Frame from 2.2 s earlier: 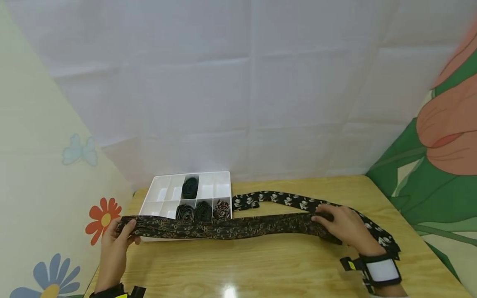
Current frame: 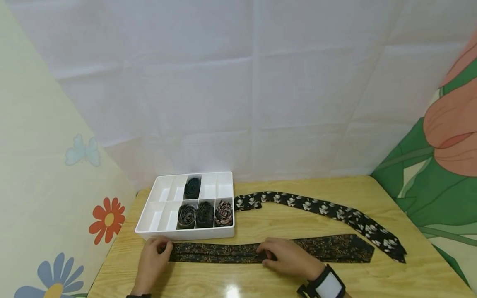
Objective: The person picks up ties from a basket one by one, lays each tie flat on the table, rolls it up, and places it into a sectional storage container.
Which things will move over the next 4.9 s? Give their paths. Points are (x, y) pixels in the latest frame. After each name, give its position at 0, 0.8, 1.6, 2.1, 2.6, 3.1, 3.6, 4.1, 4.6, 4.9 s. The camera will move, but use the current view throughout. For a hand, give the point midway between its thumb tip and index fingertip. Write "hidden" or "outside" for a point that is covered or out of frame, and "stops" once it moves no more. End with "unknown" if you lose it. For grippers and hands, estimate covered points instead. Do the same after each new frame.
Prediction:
dark brown patterned tie: (250, 252) (268, 251) (272, 252) (275, 251) stops
left hand: (179, 246) (185, 248) (197, 247) (197, 258) (194, 254) (199, 262) (202, 258) (210, 261) stops
right hand: (268, 258) (221, 265) (215, 262) (213, 264) (213, 265) (201, 259) (207, 258) (208, 262) (212, 263) (214, 265)

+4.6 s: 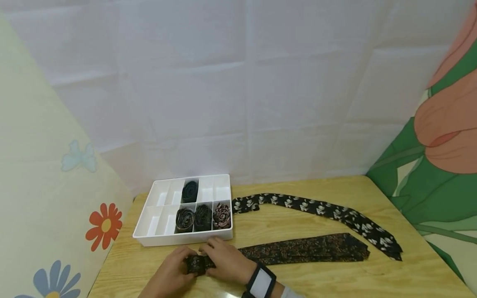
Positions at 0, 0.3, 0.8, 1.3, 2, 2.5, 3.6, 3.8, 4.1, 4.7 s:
left hand: (207, 268) (208, 265) (215, 268) (220, 267) (226, 270) (225, 271) (235, 269) (236, 269) (237, 269) (241, 269)
right hand: (211, 266) (213, 268) (216, 266) (222, 266) (227, 268) (230, 269) (234, 269) (236, 269) (238, 269) (241, 270)

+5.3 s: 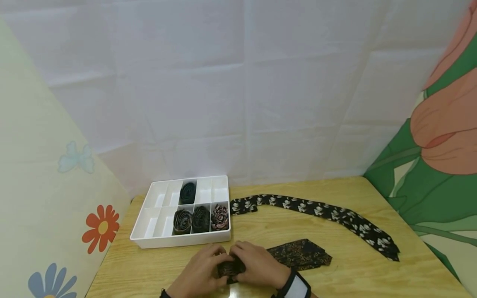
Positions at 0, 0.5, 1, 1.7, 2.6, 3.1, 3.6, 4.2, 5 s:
dark brown patterned tie: (277, 254) (278, 255) (277, 256) (240, 270) stops
left hand: (241, 271) (243, 274) (243, 275) (249, 275) (248, 276) (252, 276) (250, 275) (250, 273) (252, 278)
right hand: (240, 271) (242, 273) (241, 273) (248, 274) stops

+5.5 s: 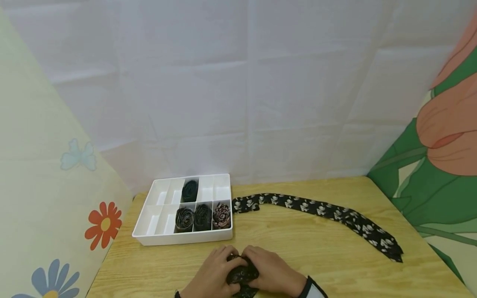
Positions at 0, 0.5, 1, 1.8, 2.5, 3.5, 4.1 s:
dark brown patterned tie: (242, 274) (242, 274) (241, 272) (238, 261) (234, 254) (209, 198) (205, 183)
left hand: (254, 276) (248, 259) (248, 257) (248, 254) (246, 257) (218, 197) (212, 182)
right hand: (251, 275) (252, 274) (251, 270) (247, 258) (248, 252) (240, 224) (240, 224)

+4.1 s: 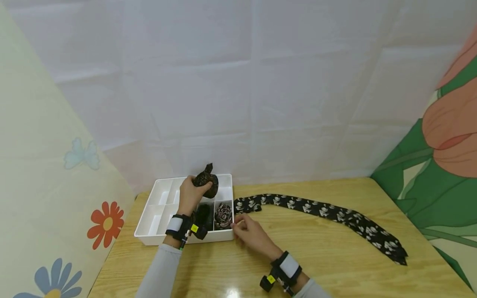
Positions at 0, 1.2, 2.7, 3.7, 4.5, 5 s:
black tie with white flowers: (326, 211) (326, 211) (326, 211) (325, 210) (326, 220) (322, 229)
left hand: (214, 182) (217, 183) (219, 187) (223, 193) (254, 234) (250, 244)
right hand: (242, 225) (242, 225) (242, 225) (260, 213) (261, 235) (260, 254)

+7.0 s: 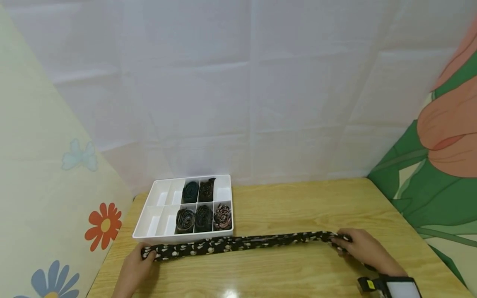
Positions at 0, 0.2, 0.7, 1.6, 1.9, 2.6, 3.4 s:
black tie with white flowers: (250, 243) (253, 249) (259, 256) (266, 256) (263, 256) (280, 254) (284, 254)
left hand: (162, 250) (157, 244) (161, 252) (174, 251) (176, 253) (188, 252) (200, 253)
right hand: (344, 244) (354, 248) (362, 250) (293, 262) (274, 265) (243, 263) (230, 265)

